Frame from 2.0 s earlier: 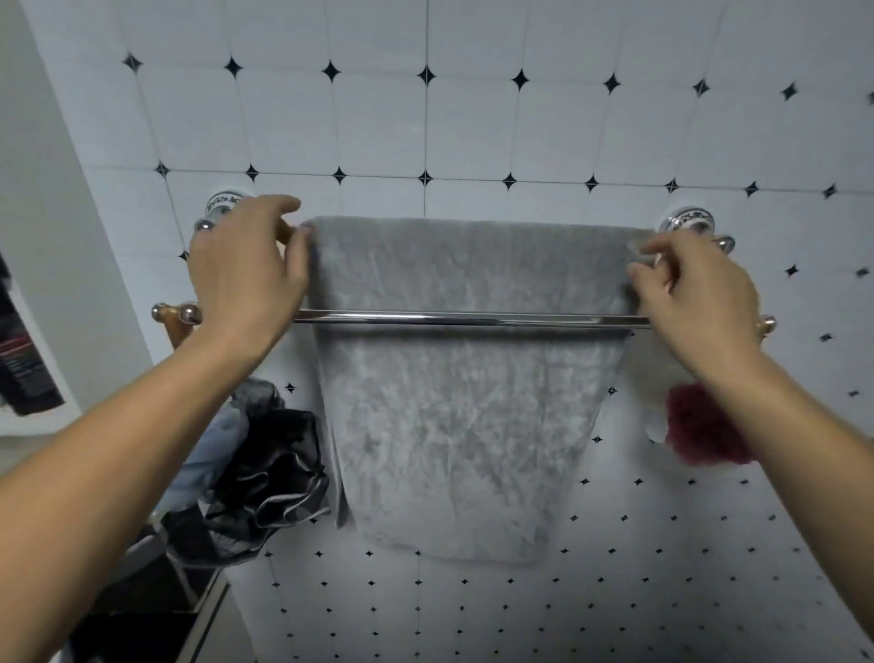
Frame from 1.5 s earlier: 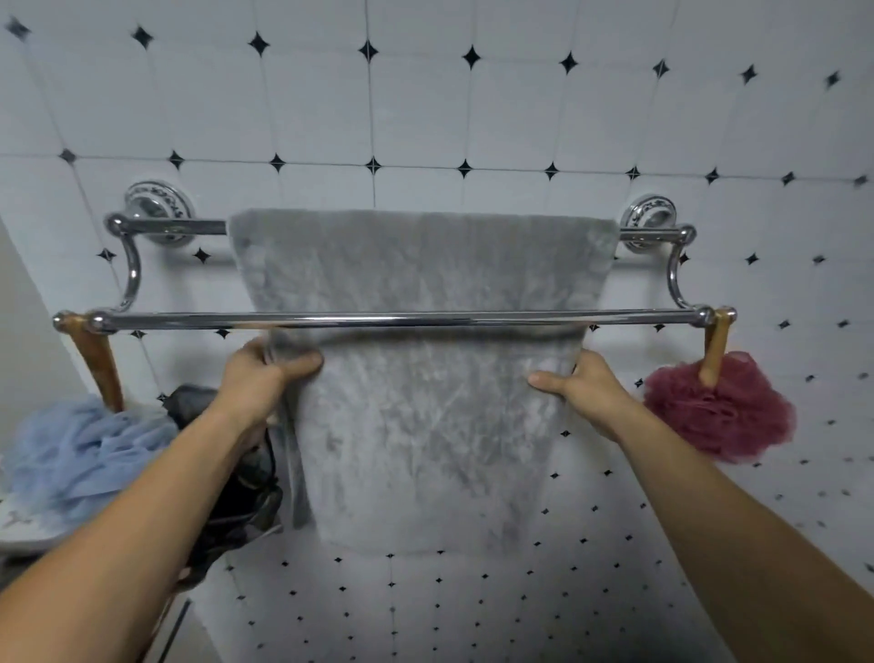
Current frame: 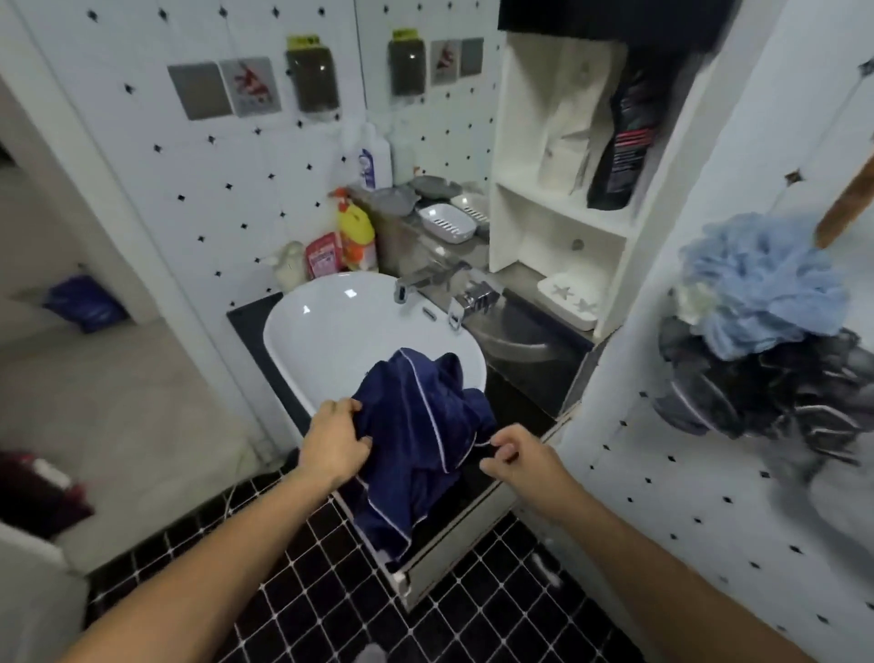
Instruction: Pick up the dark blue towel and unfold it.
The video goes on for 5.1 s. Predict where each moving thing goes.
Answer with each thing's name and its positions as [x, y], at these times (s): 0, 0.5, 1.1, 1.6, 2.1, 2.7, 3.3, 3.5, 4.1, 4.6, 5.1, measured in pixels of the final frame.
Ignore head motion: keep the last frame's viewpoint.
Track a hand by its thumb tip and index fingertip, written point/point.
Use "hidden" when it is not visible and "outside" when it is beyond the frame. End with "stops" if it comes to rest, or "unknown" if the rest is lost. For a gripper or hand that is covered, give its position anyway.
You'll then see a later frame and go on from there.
dark blue towel: [414, 440] [394, 438] [551, 498] outside outside outside outside outside outside [706, 620] outside
left hand: [371, 439]/[356, 405] [386, 410]/[408, 349] outside outside outside outside outside unknown
right hand: [480, 463]/[490, 446] [437, 408]/[441, 411] [721, 561]/[758, 509] outside unknown

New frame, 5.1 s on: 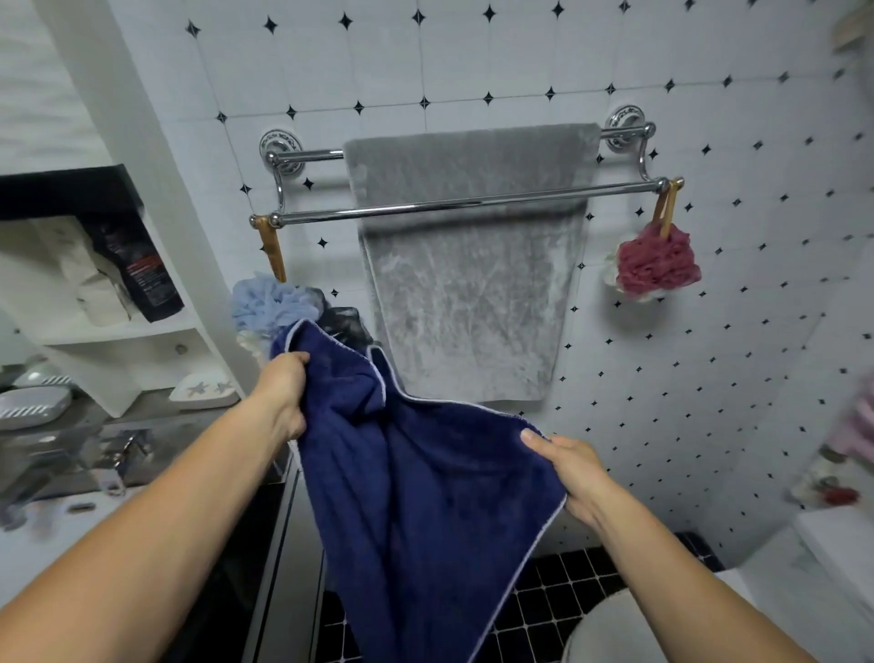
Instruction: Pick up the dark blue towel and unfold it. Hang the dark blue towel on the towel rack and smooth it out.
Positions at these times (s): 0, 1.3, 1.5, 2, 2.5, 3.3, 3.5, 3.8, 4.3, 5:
dark blue towel: [417, 499] [448, 568] [442, 570] [411, 557] [425, 507] [496, 477] [489, 420] [472, 349] [477, 298] [473, 287]
left hand: [316, 359]/[328, 358] [429, 429]/[455, 456] [449, 457]/[466, 453] [388, 410]/[403, 418] [292, 390]/[305, 395] [352, 368]/[369, 370] [359, 327]/[377, 323] [363, 258]/[370, 266] [367, 232]/[367, 216] [386, 197]/[363, 196]
right hand: [518, 437]/[516, 450] [434, 452]/[454, 458] [437, 447]/[444, 453] [460, 546]/[458, 492] [558, 402]/[577, 397] [596, 343]/[592, 346] [594, 305]/[594, 307] [587, 267]/[584, 262] [577, 202]/[583, 188] [576, 187]/[584, 182]

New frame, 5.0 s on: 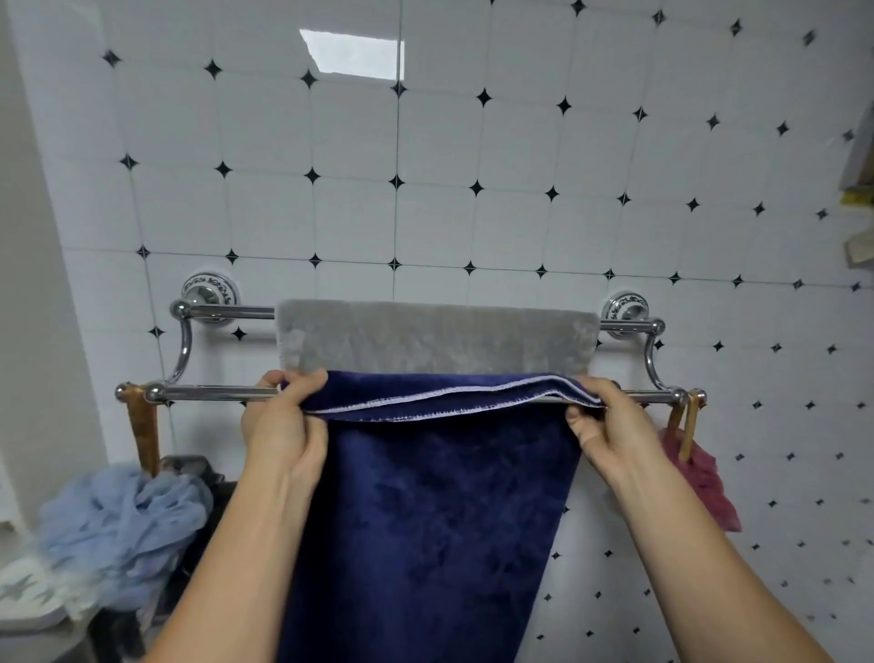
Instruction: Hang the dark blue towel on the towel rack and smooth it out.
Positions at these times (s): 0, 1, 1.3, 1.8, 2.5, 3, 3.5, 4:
dark blue towel: [423, 517] [445, 537] [447, 551] [439, 527] [431, 540] [438, 541] [457, 545] [420, 536]
left hand: [324, 374]/[287, 375] [307, 415]/[316, 436] [314, 523]/[318, 554] outside outside/[290, 622] [310, 400]/[290, 414] [279, 368]/[276, 396] [273, 419]/[273, 441]
right hand: [572, 385]/[583, 382] [590, 436]/[584, 470] [595, 525]/[585, 560] [582, 661]/outside [573, 584]/[571, 567] [576, 417]/[566, 409] [592, 384]/[583, 389] [589, 432]/[577, 431]

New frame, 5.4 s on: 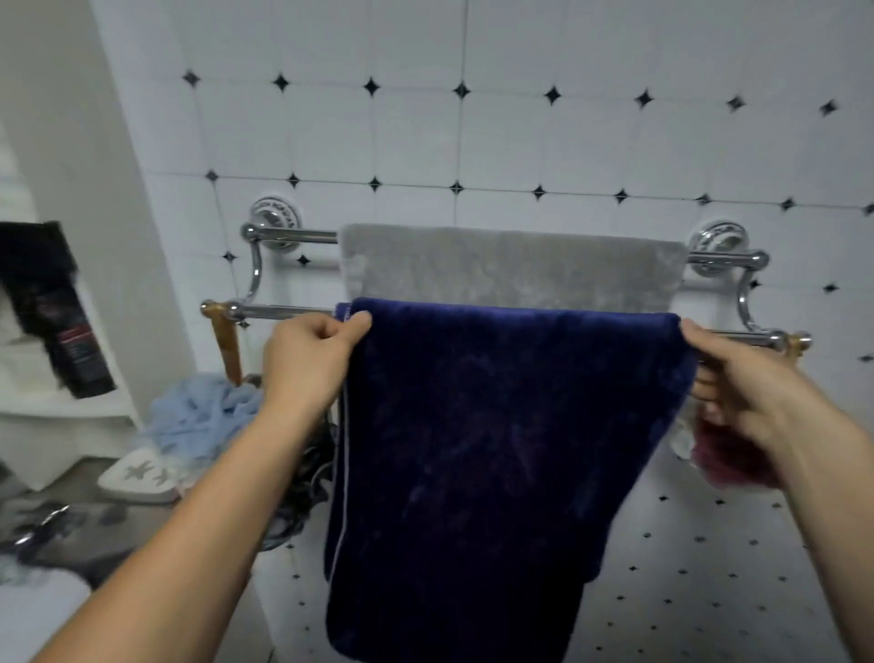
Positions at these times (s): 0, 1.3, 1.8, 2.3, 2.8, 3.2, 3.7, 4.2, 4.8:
dark blue towel: [492, 465] [489, 453] [499, 468] [495, 465] [496, 460] [497, 461] [486, 466] [481, 447] [487, 437]
left hand: [361, 310]/[347, 350] [345, 311]/[340, 334] [345, 327]/[337, 342] [359, 367]/[354, 377] [344, 332]/[340, 348] [343, 340]/[338, 357] [378, 326]/[365, 279] [374, 419]/[330, 383] [333, 461]/[327, 441]
right hand: [668, 323]/[674, 343] [656, 346]/[662, 376] [668, 342]/[668, 365] [649, 381]/[649, 382] [659, 354]/[656, 365] [657, 347]/[655, 369] [630, 349]/[631, 320] [599, 451]/[625, 411] [595, 482]/[628, 484]

